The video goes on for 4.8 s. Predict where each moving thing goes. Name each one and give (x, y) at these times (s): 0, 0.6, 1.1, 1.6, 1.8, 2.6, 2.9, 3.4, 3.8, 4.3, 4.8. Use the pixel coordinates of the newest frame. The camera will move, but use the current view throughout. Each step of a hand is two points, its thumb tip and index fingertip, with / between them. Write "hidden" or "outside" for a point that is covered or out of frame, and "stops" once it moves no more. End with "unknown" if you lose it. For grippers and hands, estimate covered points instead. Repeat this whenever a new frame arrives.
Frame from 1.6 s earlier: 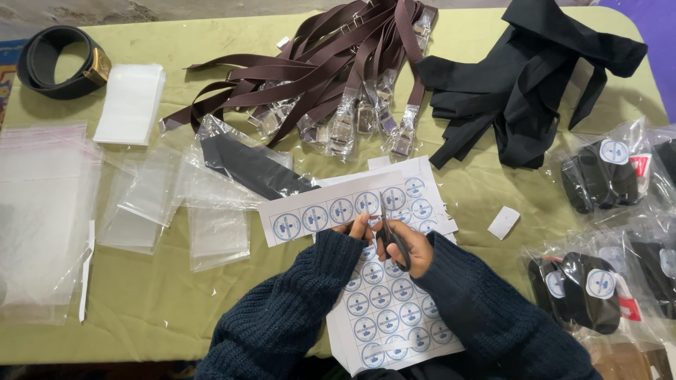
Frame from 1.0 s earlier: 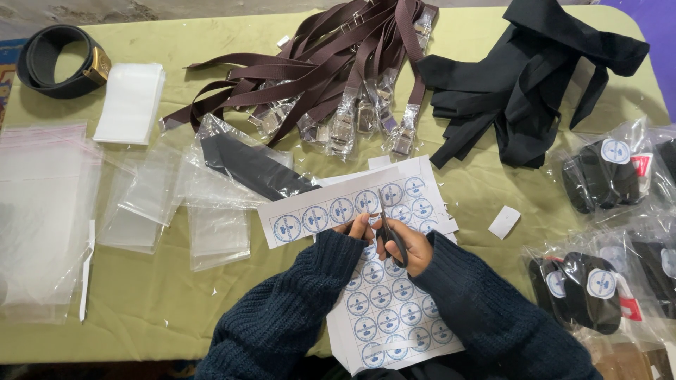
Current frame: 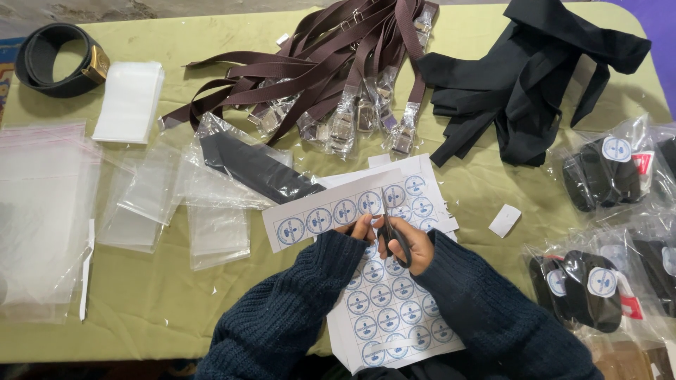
left hand: (366, 210)/(372, 232) (363, 213)/(374, 215) (361, 210)/(374, 212) (363, 212)/(374, 213) (363, 212)/(375, 212) (363, 211)/(376, 217) (363, 210)/(376, 218) (359, 215)/(377, 218) (341, 219)/(357, 224) (321, 240)/(335, 246) (321, 244)/(333, 251)

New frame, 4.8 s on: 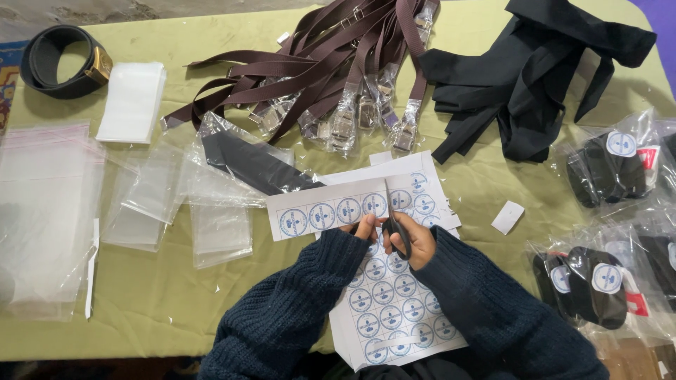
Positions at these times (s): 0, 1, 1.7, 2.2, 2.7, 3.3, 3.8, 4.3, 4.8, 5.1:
black-handled scissors: (392, 221) (395, 221) (390, 226) (389, 233) (385, 235) (396, 235) (387, 241) stops
paper strip of round blue stickers: (336, 207) (333, 207) (322, 179) (327, 188) (318, 160) stops
single round blue-logo sticker: hidden hidden (394, 207) (392, 208) (379, 214) (364, 212) stops
left hand: (323, 244)/(335, 251) (363, 210)/(375, 222) (382, 232)/(366, 196) (374, 220)/(383, 194) (368, 214)/(383, 205) (355, 209)/(352, 194) (368, 219)/(362, 196) stops
right hand: (393, 233)/(383, 221) (393, 233)/(386, 219) (385, 242)/(381, 223) (384, 245)/(378, 228) (381, 249)/(377, 230) (403, 259)/(376, 229) (399, 267)/(374, 240) stops

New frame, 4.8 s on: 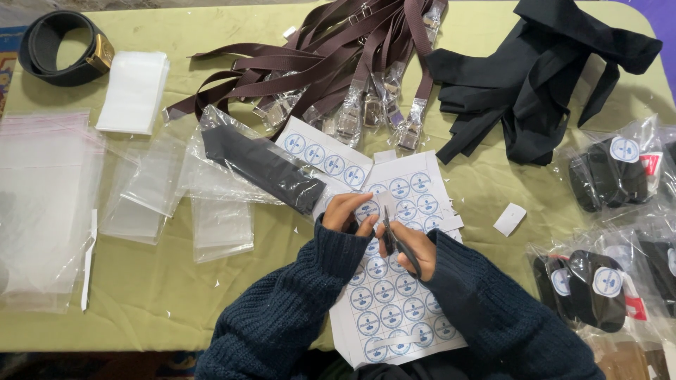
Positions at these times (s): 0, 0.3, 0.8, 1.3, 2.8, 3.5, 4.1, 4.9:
left hand: (374, 215)/(370, 193) (374, 215)/(369, 193) (372, 213)/(368, 192) (372, 212)/(366, 190) (370, 210)/(365, 188) (369, 210)/(365, 187) (376, 215)/(372, 192) (372, 210)/(353, 189)
right hand: (400, 261)/(377, 237) (399, 261)/(377, 238) (398, 258)/(378, 240) (396, 256)/(378, 239) (386, 250)/(378, 233) (386, 251)/(379, 233) (391, 249)/(381, 231) (395, 239)/(386, 224)

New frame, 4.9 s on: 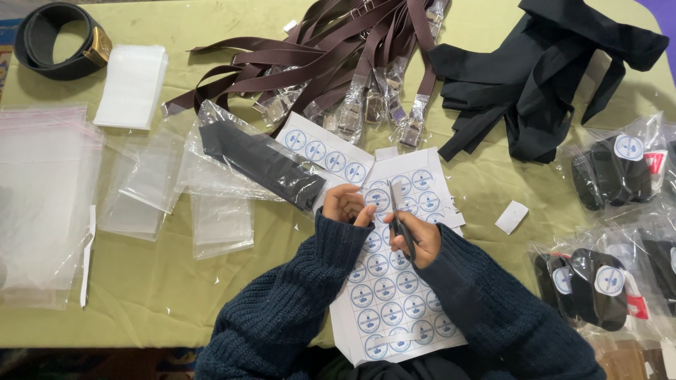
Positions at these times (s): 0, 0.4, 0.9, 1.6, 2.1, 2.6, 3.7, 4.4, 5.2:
single round blue-logo sticker: (377, 201) (377, 201) (377, 201) (371, 202) (364, 201) (363, 197) (369, 197) (374, 202) (374, 201)
left hand: (373, 207)/(354, 186) (364, 200)/(367, 189) (360, 203)/(371, 190) (356, 207)/(365, 189) (350, 204)/(361, 192) (351, 197)/(344, 183) (358, 203)/(361, 182) (360, 209)/(371, 185) (359, 209)/(371, 184)

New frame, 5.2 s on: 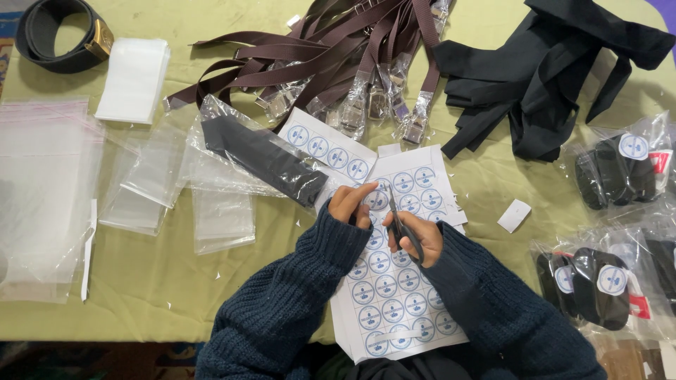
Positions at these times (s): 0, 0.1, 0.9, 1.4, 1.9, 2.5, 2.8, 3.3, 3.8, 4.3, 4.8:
left hand: (361, 206)/(374, 181) (362, 206)/(373, 180) (362, 200)/(372, 194) (357, 197)/(367, 188) (351, 197)/(349, 179) (352, 195)/(354, 186) (352, 195)/(355, 187) (360, 197)/(358, 182) (360, 196)/(358, 182) (359, 197)/(356, 183) (361, 198)/(369, 188)

